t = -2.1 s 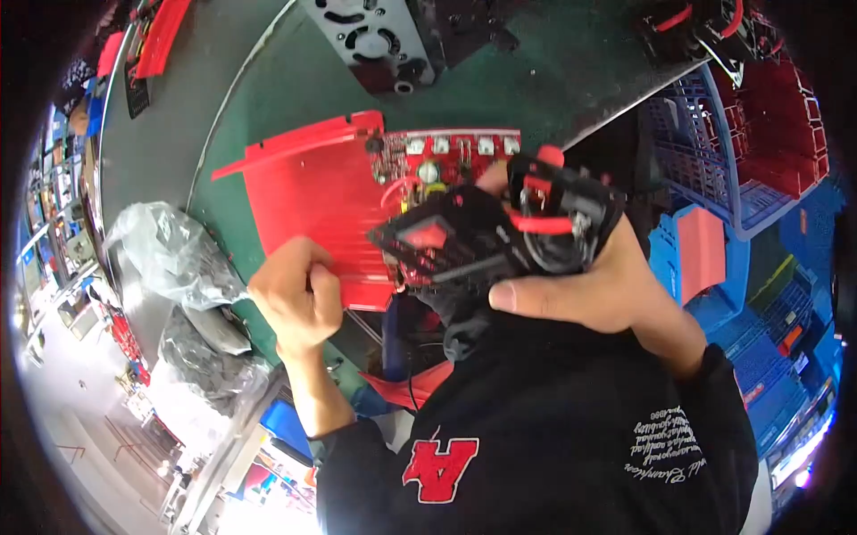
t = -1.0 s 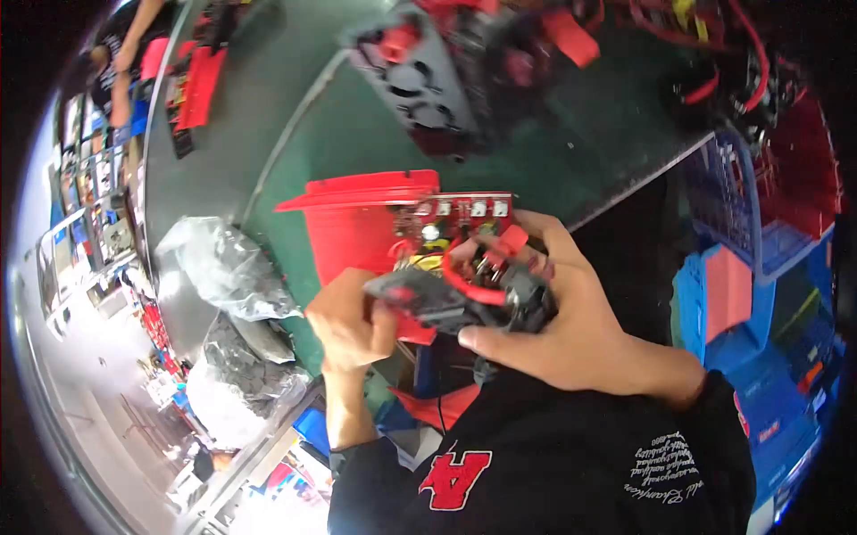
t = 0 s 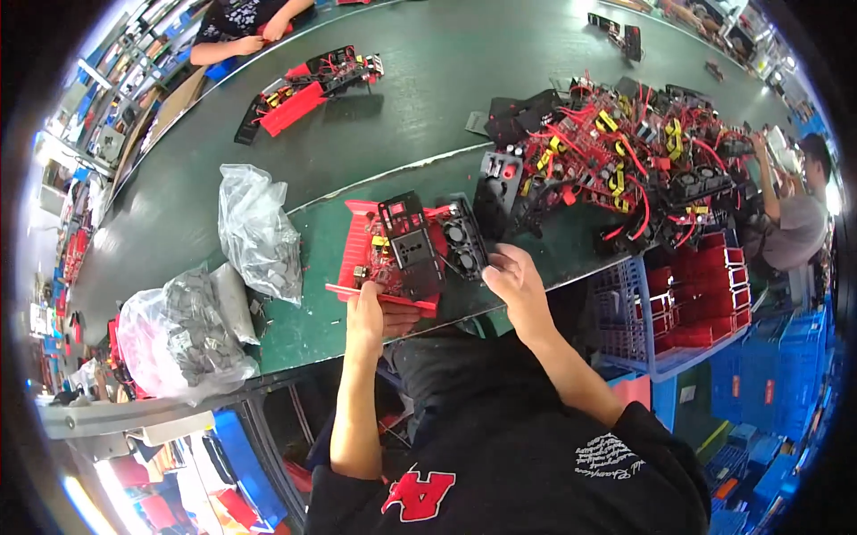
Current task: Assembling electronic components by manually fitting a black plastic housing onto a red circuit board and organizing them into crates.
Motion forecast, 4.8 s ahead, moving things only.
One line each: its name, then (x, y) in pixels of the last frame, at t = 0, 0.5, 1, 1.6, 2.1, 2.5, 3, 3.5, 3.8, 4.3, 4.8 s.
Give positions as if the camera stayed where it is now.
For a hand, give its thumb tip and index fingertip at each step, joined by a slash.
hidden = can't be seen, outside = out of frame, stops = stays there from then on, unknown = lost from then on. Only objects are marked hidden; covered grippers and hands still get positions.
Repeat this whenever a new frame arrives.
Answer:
red circuit board with black end panels: (418, 243) (412, 76) (408, 5) outside hidden hidden hidden hidden hidden hidden hidden
red metal casing: (375, 257) (399, 84) (402, 14) (380, 15) (380, 15) (380, 15) (380, 15) hidden hidden hidden hidden
red circuit board with black end panels: (348, 68) (348, 68) (348, 68) (321, 75) (387, 247) (455, 269) (498, 271) (658, 326) (707, 345) (659, 400) (670, 406)
red metal casing: hidden hidden hidden hidden hidden hidden hidden hidden (706, 315) (641, 298) (646, 298)
left hand: (372, 282)/(399, 292) (380, 115)/(405, 131) (395, 35)/(400, 43) (296, 95)/(299, 98) (424, 307)/(434, 295) (370, 249)/(342, 239) (437, 270)/(422, 239) (575, 307)/(553, 294) (684, 312)/(664, 319) (644, 287)/(641, 282) (619, 278)/(613, 271)
right hand: (490, 273)/(500, 245) (510, 294)/(520, 269) (523, 305)/(533, 298) (503, 290)/(509, 282) (419, 269)/(417, 261) (499, 251)/(487, 252) (480, 313)/(491, 286) (580, 376)/(574, 323) (659, 395)/(651, 366) (655, 440)/(652, 416) (674, 401)/(658, 393)

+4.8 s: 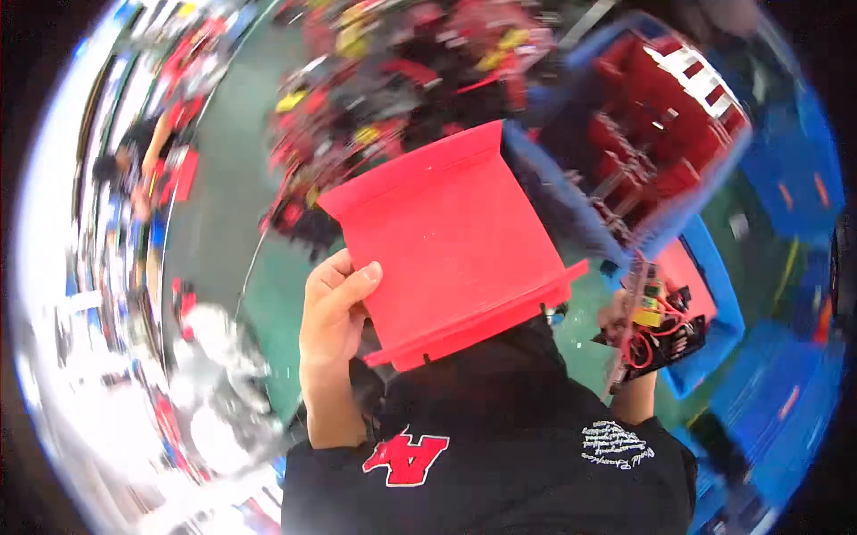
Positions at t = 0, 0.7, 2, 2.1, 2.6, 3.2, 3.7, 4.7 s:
red circuit board with black end panels: (647, 324) (537, 282) (533, 265) (525, 267) (528, 270) (450, 300) (397, 319) (344, 302)
red metal casing: (449, 247) (303, 311) (302, 320) (303, 319) (305, 325) (302, 301) (305, 310) (298, 305)
left hand: (378, 261)/(392, 244) (267, 308)/(245, 323) (270, 299)/(266, 294) (271, 298)/(266, 294) (269, 311)/(257, 316) (275, 268)/(261, 264) (285, 277)/(282, 264) (299, 331)/(295, 295)
right hand: (660, 308)/(627, 307) (559, 261)/(515, 267) (565, 256)/(529, 240) (559, 255)/(523, 240) (579, 265)/(532, 245) (490, 317)/(478, 283) (426, 358)/(421, 310) (359, 354)/(363, 309)

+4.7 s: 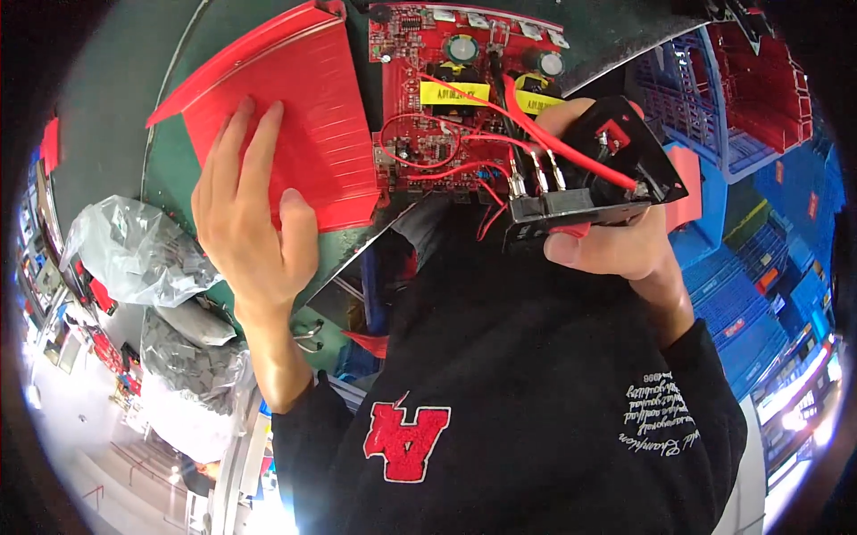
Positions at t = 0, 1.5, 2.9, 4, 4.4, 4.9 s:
red circuit board with black end panels: (475, 114) (445, 137) (440, 136) (424, 126) (315, 110) (147, 268)
red metal casing: (288, 127) outside outside outside (88, 80) (115, 299)
left hand: (291, 190)/(282, 104) (290, 216)/(274, 123) (292, 217)/(274, 123) (293, 211)/(269, 128) (296, 205)/(221, 148) (232, 197)/(186, 230)
right hand: (547, 252)/(543, 141) (524, 276)/(511, 164) (527, 271)/(513, 167) (512, 274)/(489, 157) (409, 266)/(402, 151) (276, 190)/(289, 123)

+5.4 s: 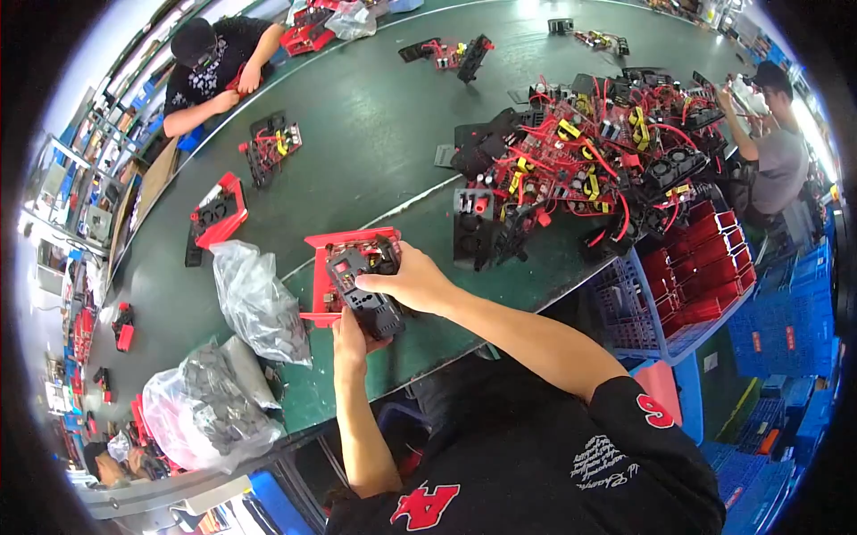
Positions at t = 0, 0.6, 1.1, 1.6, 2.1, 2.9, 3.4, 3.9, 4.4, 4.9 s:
red circuit board with black end panels: (364, 274) (330, 69) (325, 55) (325, 55) (325, 55) (325, 55) hidden hidden hidden hidden
red metal casing: (341, 277) (320, 88) (315, 73) (315, 73) (315, 73) (315, 73) hidden hidden hidden hidden
red circuit board with black end panels: (273, 146) (273, 146) (255, 170) (407, 281) (407, 297) (411, 306) (569, 316) (639, 440) (656, 407) (664, 424)
red metal casing: hidden hidden hidden hidden hidden hidden hidden hidden (632, 309) (675, 312)
left hand: (348, 299)/(372, 298) (313, 132)/(309, 131) (240, 162)/(228, 169) (424, 308)/(378, 301) (374, 288)/(347, 286) (411, 310)/(395, 300) (611, 344)/(591, 319) (628, 280)/(621, 267) (641, 298)/(628, 296) (669, 299)/(668, 295)
right hand: (368, 282)/(377, 249) (485, 324)/(487, 295) (481, 308)/(483, 291) (399, 329)/(409, 262) (467, 304)/(464, 302) (438, 347)/(457, 305) (628, 377)/(621, 309) (665, 423)/(657, 422) (680, 401)/(677, 390) (684, 399)/(678, 399)

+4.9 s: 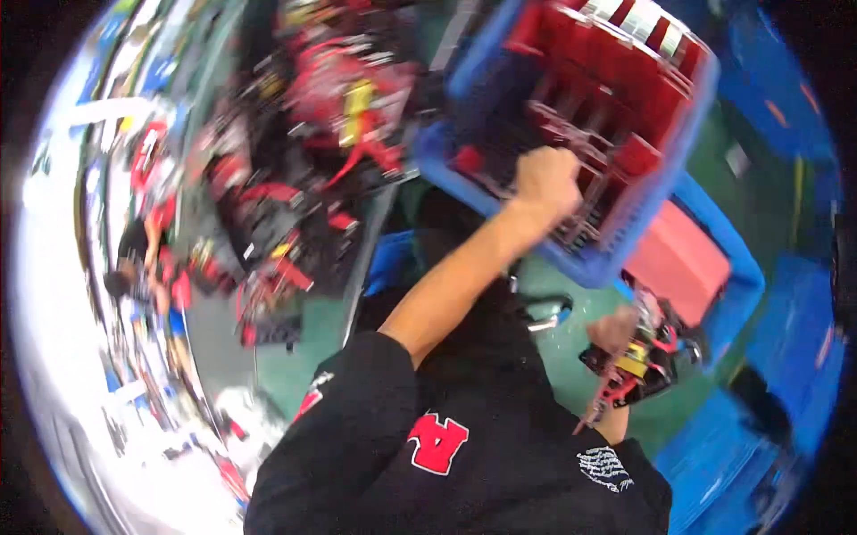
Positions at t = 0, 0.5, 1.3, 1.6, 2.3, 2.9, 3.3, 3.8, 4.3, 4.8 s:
red circuit board with black end panels: (632, 358) (528, 313) (456, 377) (440, 368) (454, 381) (432, 375) (410, 391) (392, 405) (354, 391) (361, 370)
red metal casing: (578, 187) (272, 437) (328, 392) (328, 395) (323, 394) (321, 392) (326, 391) (321, 393) stops
left hand: (551, 180)/(550, 174) (304, 449)/(297, 453) (315, 420)/(313, 427) (317, 424)/(311, 428) (305, 418)/(305, 424) (292, 422)/(296, 420) (295, 371)/(283, 359) (292, 370)/(280, 363) (277, 381)/(270, 368) (336, 426)/(316, 423)
right hand: (648, 319)/(635, 325) (524, 269)/(500, 306) (454, 338)/(450, 344) (437, 328)/(435, 336) (467, 324)/(449, 341) (432, 337)/(435, 346) (410, 352)/(410, 364) (421, 423)/(396, 370) (378, 419)/(371, 365) (393, 406)/(379, 342)

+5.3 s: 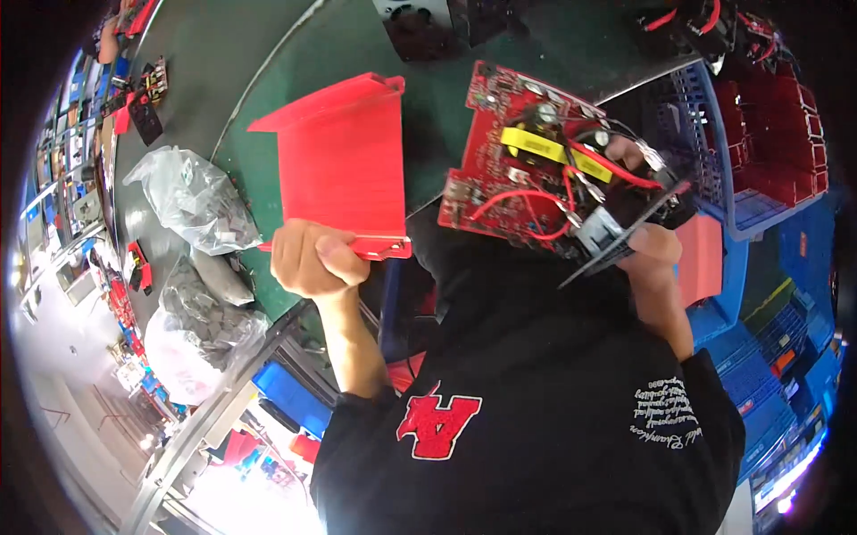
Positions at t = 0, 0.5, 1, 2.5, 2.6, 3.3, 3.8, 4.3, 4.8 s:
red circuit board with black end panels: (542, 160) (482, 190) (485, 189) (301, 214) (296, 221) (241, 108) hidden hidden hidden
red metal casing: (341, 167) (346, 175) (349, 174) (282, 190) (280, 189) (230, 129) hidden hidden hidden
red circuit board with black end panels: hidden hidden hidden hidden hidden outside outside outside (212, 0)
red circuit board with black end panels: (149, 91) (149, 91) (149, 91) (149, 91) (149, 91) (149, 91) (149, 91) (149, 91) (124, 181)
left hand: (324, 228)/(338, 241) (353, 235)/(349, 243) (355, 235)/(349, 243) (304, 211)/(264, 206) (306, 206)/(265, 201) (291, 184)/(304, 172) outside (141, 41)/(140, 39) (135, 183)/(136, 196)
right hand: (642, 231)/(613, 146) (555, 261)/(543, 175) (563, 256)/(546, 165) (398, 203)/(399, 149) (386, 196)/(386, 150) (397, 229)/(408, 56) outside outside outside

